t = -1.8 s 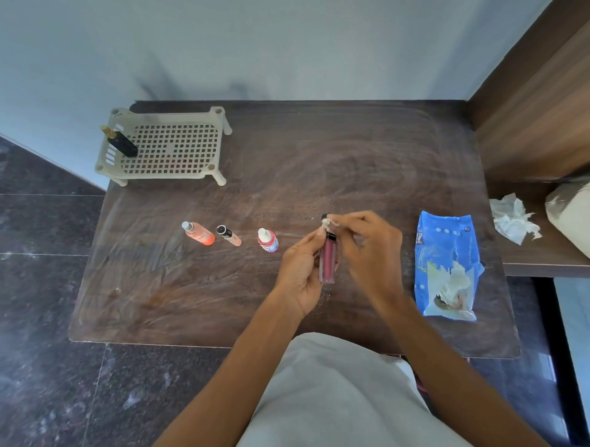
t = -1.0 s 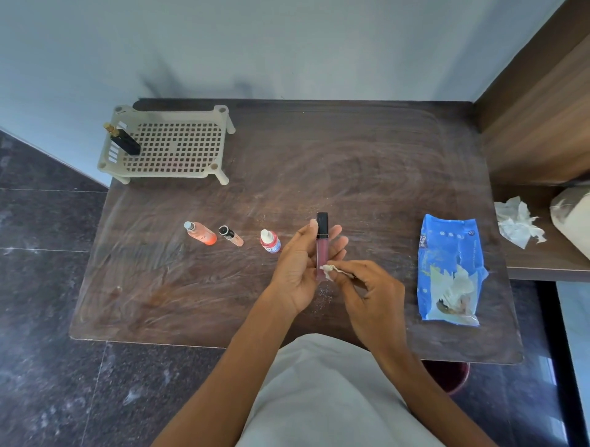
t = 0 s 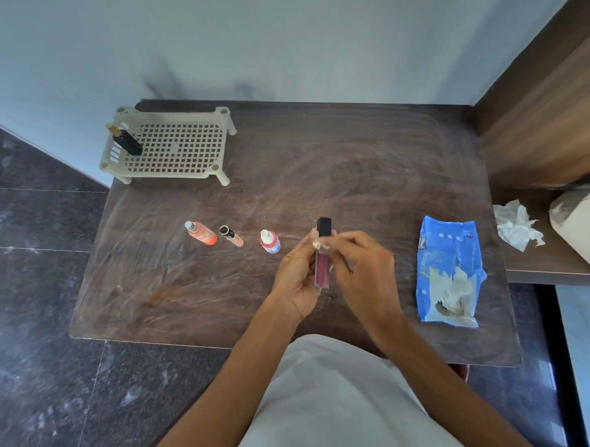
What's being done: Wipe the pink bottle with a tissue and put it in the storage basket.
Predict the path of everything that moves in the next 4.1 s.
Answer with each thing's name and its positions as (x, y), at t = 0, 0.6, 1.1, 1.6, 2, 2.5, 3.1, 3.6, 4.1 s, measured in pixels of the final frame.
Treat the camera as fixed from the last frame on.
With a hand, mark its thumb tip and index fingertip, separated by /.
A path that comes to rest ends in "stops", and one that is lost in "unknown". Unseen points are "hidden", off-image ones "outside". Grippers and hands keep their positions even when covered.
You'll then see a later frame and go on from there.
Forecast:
pink lip gloss bottle with black cap: (323, 254) (326, 257) (322, 248) (323, 245) (338, 265) (325, 251) (319, 251) (326, 247) (329, 264)
small white tissue: (318, 245) (328, 222) (329, 278) (330, 274) (335, 229) (326, 280) (322, 266) (331, 277) (324, 233)
left hand: (319, 233)/(330, 233) (323, 234)/(332, 232) (318, 230)/(334, 232) (314, 230)/(331, 230) (329, 243)/(346, 242) (316, 236)/(330, 237) (310, 234)/(326, 233) (323, 235)/(326, 230) (318, 241)/(330, 242)
right hand: (327, 251)/(322, 239) (339, 226)/(335, 215) (338, 280)/(332, 269) (341, 277)/(336, 265) (347, 232)/(341, 223) (339, 283)/(332, 271) (333, 272)/(328, 259) (340, 280)/(334, 270) (336, 235)/(331, 226)

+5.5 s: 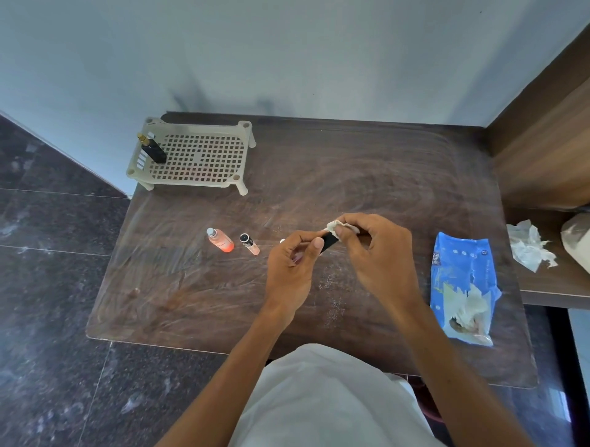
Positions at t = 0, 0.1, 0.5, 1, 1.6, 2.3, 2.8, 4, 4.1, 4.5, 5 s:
pink lip gloss bottle with black cap: (322, 247) (322, 246) (330, 242) (319, 235) (319, 233) (323, 235) (330, 232) (338, 235) (331, 231) (342, 236) (334, 245)
small white tissue: (336, 227) (338, 235) (349, 235) (350, 249) (358, 241) (360, 250) (358, 232) (355, 232) (348, 247) (357, 236) (351, 263)
left hand: (321, 239)/(327, 235) (322, 239)/(327, 234) (322, 226)/(336, 226) (306, 222)/(319, 220) (309, 221)/(322, 215) (311, 224)/(337, 218) (327, 218)/(332, 209) (341, 230)/(355, 222) (333, 223)/(345, 212) (344, 232)/(347, 219) (324, 218)/(349, 215)
right hand: (339, 224)/(332, 220) (339, 232)/(336, 228) (350, 231)/(346, 230) (352, 248)/(351, 240) (360, 238)/(356, 233) (362, 249)/(359, 240) (360, 229)/(356, 221) (355, 234)/(350, 224) (351, 247)/(345, 238) (359, 237)/(351, 231) (349, 258)/(345, 253)

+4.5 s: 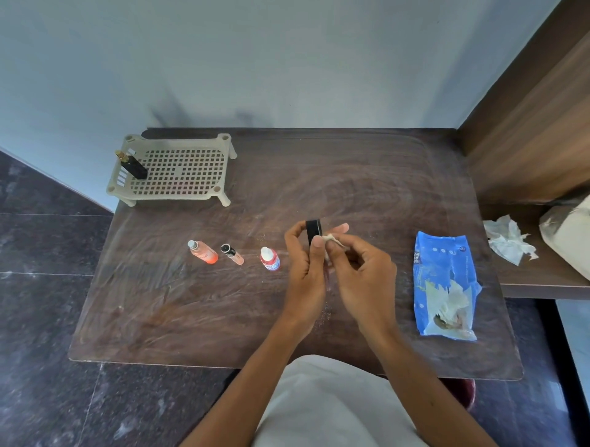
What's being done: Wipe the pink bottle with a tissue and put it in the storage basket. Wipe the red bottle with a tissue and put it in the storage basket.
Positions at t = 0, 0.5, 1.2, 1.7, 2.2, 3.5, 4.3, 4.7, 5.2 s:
pink lip gloss bottle with black cap: (317, 240) (310, 250) (315, 249) (312, 249) (315, 261) (155, 158) (147, 162) stops
small white tissue: (331, 240) (326, 266) (325, 271) (322, 241) (324, 228) (171, 155) (160, 159) stops
left hand: (318, 236)/(321, 223) (299, 223)/(324, 219) (305, 222)/(326, 217) (299, 216)/(320, 208) (311, 224)/(336, 234) (139, 180)/(146, 160) (143, 189)/(145, 167) (145, 192)/(146, 168) (140, 193)/(141, 168)
right hand: (332, 240)/(325, 235) (324, 261)/(319, 257) (327, 271)/(323, 260) (324, 240)/(319, 233) (324, 225)/(319, 224) (147, 159)/(151, 160) (146, 165)/(153, 162) (149, 166)/(151, 156) (148, 164)/(157, 150)

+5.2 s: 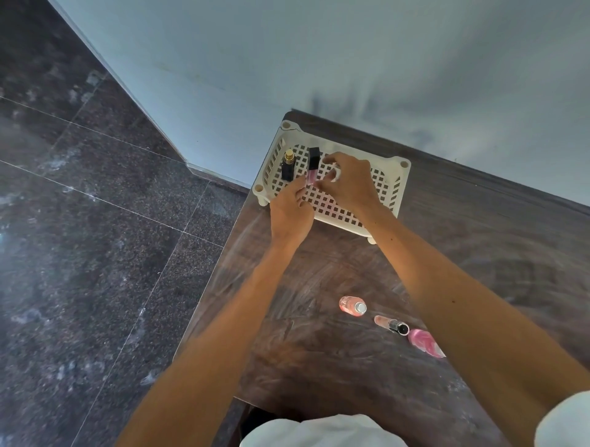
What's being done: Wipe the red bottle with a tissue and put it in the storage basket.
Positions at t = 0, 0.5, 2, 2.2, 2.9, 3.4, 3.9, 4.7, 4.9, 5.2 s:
small white tissue: (335, 172) (443, 224) (556, 392) (539, 373) (530, 399) (553, 399) (542, 398) (553, 410) (570, 392) (544, 414)
red spray bottle with white cap: (425, 342) (425, 342) (471, 358) (492, 362) (515, 369) (513, 367) (501, 360) (503, 370) (504, 378) (495, 368)
left hand: (300, 211)/(306, 178) (323, 239)/(321, 213) (495, 353)/(496, 340) (516, 356)/(537, 355) (546, 357)/(565, 369) (543, 351)/(562, 357) (528, 337)/(554, 343) (543, 350)/(549, 342) (538, 361)/(553, 362) (523, 348)/(546, 352)
right hand: (318, 177)/(328, 159) (455, 211)/(442, 213) (571, 396)/(566, 379) (550, 388)/(549, 364) (536, 422)/(541, 398) (555, 426)/(557, 397) (551, 406)/(534, 381) (559, 420)/(555, 394) (583, 397)/(576, 384) (554, 419)/(538, 400)

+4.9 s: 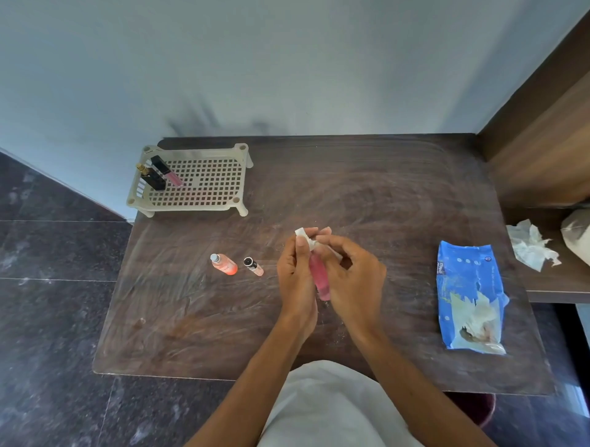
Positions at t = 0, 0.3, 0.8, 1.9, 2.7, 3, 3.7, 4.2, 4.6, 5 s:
small white tissue: (314, 244) (324, 272) (317, 258) (334, 254) (322, 235) (318, 240) (330, 276) (328, 272) (334, 250) (318, 233)
red spray bottle with white cap: (316, 265) (303, 259) (300, 249) (314, 241) (314, 248) (313, 248) (304, 245) (310, 238) (305, 239) (325, 263)
left hand: (300, 235)/(320, 234) (282, 229)/(305, 227) (278, 220)/(305, 220) (303, 231)/(314, 221) (297, 239)/(314, 225) (309, 231)/(317, 223) (292, 229)/(309, 225) (298, 224)/(312, 217) (294, 221)/(307, 213) (316, 235)/(340, 234)
right hand: (321, 244)/(318, 238) (327, 271)/(321, 265) (319, 258)/(312, 249) (335, 266)/(339, 249) (328, 240)/(324, 228) (327, 253)/(323, 235) (333, 273)/(333, 255) (330, 267)/(323, 259) (342, 252)/(341, 237) (327, 234)/(323, 223)

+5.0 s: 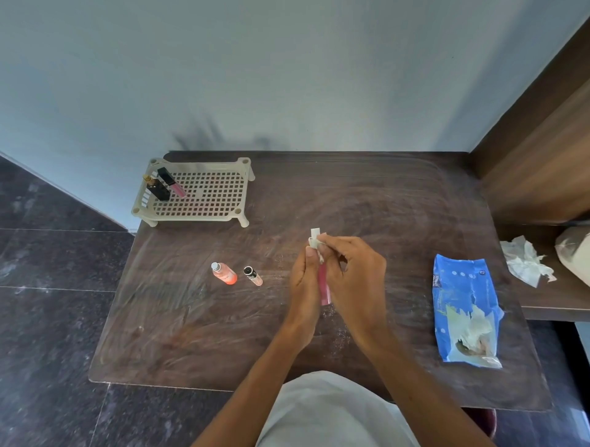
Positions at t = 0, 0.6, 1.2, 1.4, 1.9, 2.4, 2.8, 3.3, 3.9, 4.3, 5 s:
small white tissue: (316, 243) (318, 250) (332, 252) (320, 247) (335, 240) (329, 252) (327, 254) (331, 251) (326, 249) (331, 245) (320, 260)
red spray bottle with white cap: (323, 272) (318, 273) (323, 264) (323, 264) (329, 268) (325, 274) (328, 275) (329, 279) (327, 273) (330, 260) (313, 282)
left hand: (314, 245)/(337, 245) (308, 249)/(332, 249) (340, 258)/(340, 240) (332, 266)/(330, 236) (333, 271)/(332, 237) (322, 250)/(341, 249) (321, 250)/(342, 255) (325, 254)/(346, 259) (322, 248)/(329, 251) (326, 249)/(336, 242) (308, 250)/(329, 273)
right hand: (325, 244)/(321, 234) (325, 247)/(322, 241) (335, 254)/(335, 243) (328, 260)/(326, 245) (338, 231)/(332, 236) (335, 251)/(331, 245) (337, 256)/(334, 243) (343, 249)/(335, 240) (337, 249)/(334, 238) (333, 241)/(329, 235) (329, 250)/(323, 244)

